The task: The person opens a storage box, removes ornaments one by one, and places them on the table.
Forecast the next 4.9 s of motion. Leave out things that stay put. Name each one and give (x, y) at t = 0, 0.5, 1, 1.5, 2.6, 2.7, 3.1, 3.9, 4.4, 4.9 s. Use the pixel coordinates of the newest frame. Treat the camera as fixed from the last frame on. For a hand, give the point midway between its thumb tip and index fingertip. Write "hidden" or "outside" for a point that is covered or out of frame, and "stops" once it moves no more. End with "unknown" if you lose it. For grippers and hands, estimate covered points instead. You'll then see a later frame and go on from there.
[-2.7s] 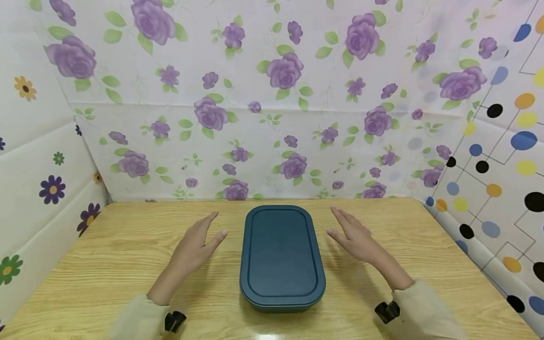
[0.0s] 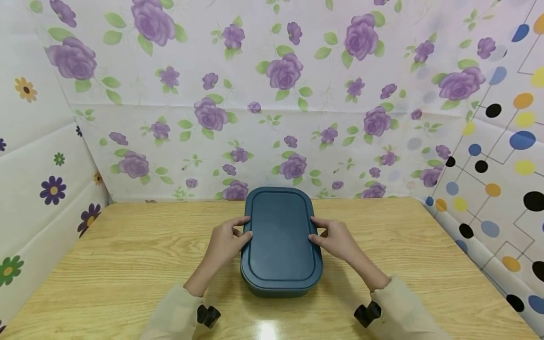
dark teal box lid: (280, 236) (311, 233) (357, 242) (386, 257) (368, 256) stops
left hand: (249, 224) (275, 224) (322, 233) (350, 247) (346, 247) (345, 244) (320, 239) (281, 247) (282, 252) (281, 244)
right hand: (305, 226) (332, 221) (373, 229) (398, 243) (382, 240) (378, 237) (349, 231) (303, 231) stops

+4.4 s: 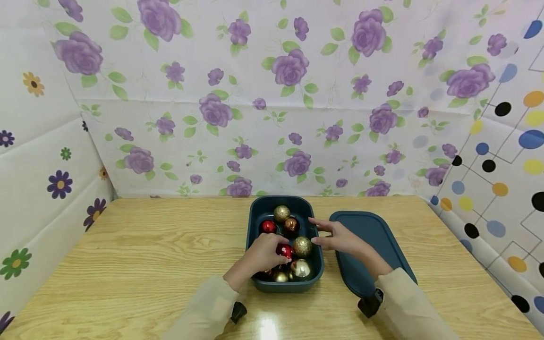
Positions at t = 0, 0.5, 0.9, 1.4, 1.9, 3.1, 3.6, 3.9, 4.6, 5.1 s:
red polka-dot ornament: (285, 252) (283, 246) (266, 226) (215, 217) (194, 223) (189, 229) stops
left hand: (286, 249) (285, 242) (264, 222) (214, 211) (192, 217) (187, 212) (227, 211) (262, 226) (301, 262) (303, 264)

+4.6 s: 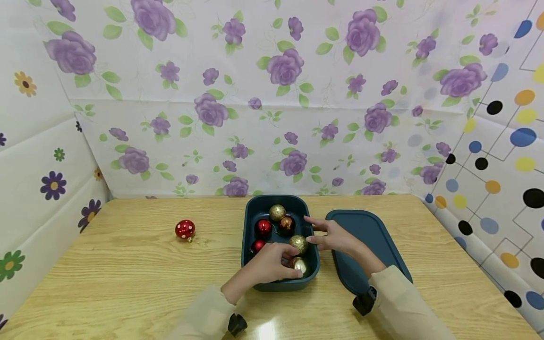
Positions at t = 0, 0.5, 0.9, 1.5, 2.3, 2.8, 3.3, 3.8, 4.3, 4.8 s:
large shiny pale gold ornament: (298, 267) (298, 267) (298, 265) (260, 228) (168, 217) (153, 226) (155, 231) (156, 233) stops
left hand: (297, 260) (299, 263) (298, 261) (256, 224) (163, 210) (149, 219) (153, 224) (154, 225) (153, 216) (180, 211)

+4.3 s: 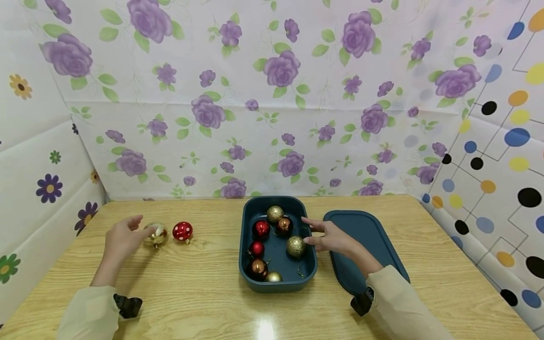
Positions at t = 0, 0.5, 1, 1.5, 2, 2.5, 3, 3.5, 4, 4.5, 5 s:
shiny copper ornament: (258, 268) (258, 268) (258, 268) (258, 268) (262, 267) (263, 266) (256, 246) (221, 230) (185, 240) (162, 249) (158, 254)
left hand: (151, 218) (177, 212) (232, 230) (263, 252) (263, 265) (256, 264) (259, 245) (223, 226) (187, 234) (166, 243) (161, 246)

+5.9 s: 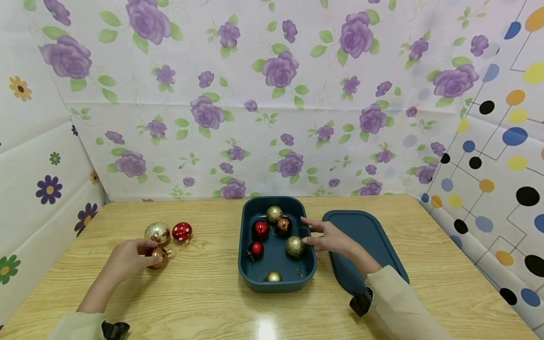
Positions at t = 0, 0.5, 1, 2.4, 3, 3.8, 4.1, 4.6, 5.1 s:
shiny copper ornament: (156, 257) (169, 265) stops
shiny red ornament: (260, 230) (260, 230) (260, 230) (264, 228) (263, 228) (233, 217) (204, 224) (154, 243) (140, 260)
left hand: (160, 249) (170, 237) (211, 224) (262, 230) (261, 230) (234, 214) (205, 220) (156, 238) (142, 253)

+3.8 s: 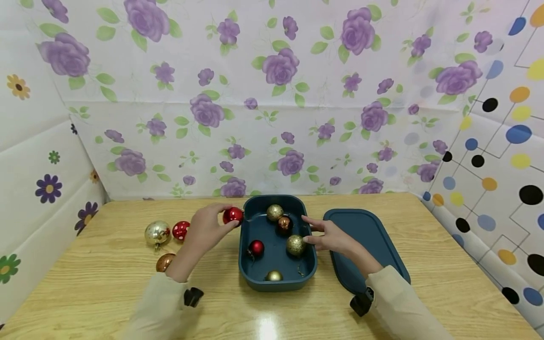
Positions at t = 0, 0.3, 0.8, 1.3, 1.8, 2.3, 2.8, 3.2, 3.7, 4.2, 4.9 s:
shiny red ornament: (233, 216) (204, 223) (154, 242) (140, 259) (138, 265) (139, 265) (146, 264) stops
left hand: (234, 213) (205, 219) (156, 237) (143, 252) (140, 257) (139, 256) (154, 238) (203, 226) (250, 231) (263, 240) (261, 244)

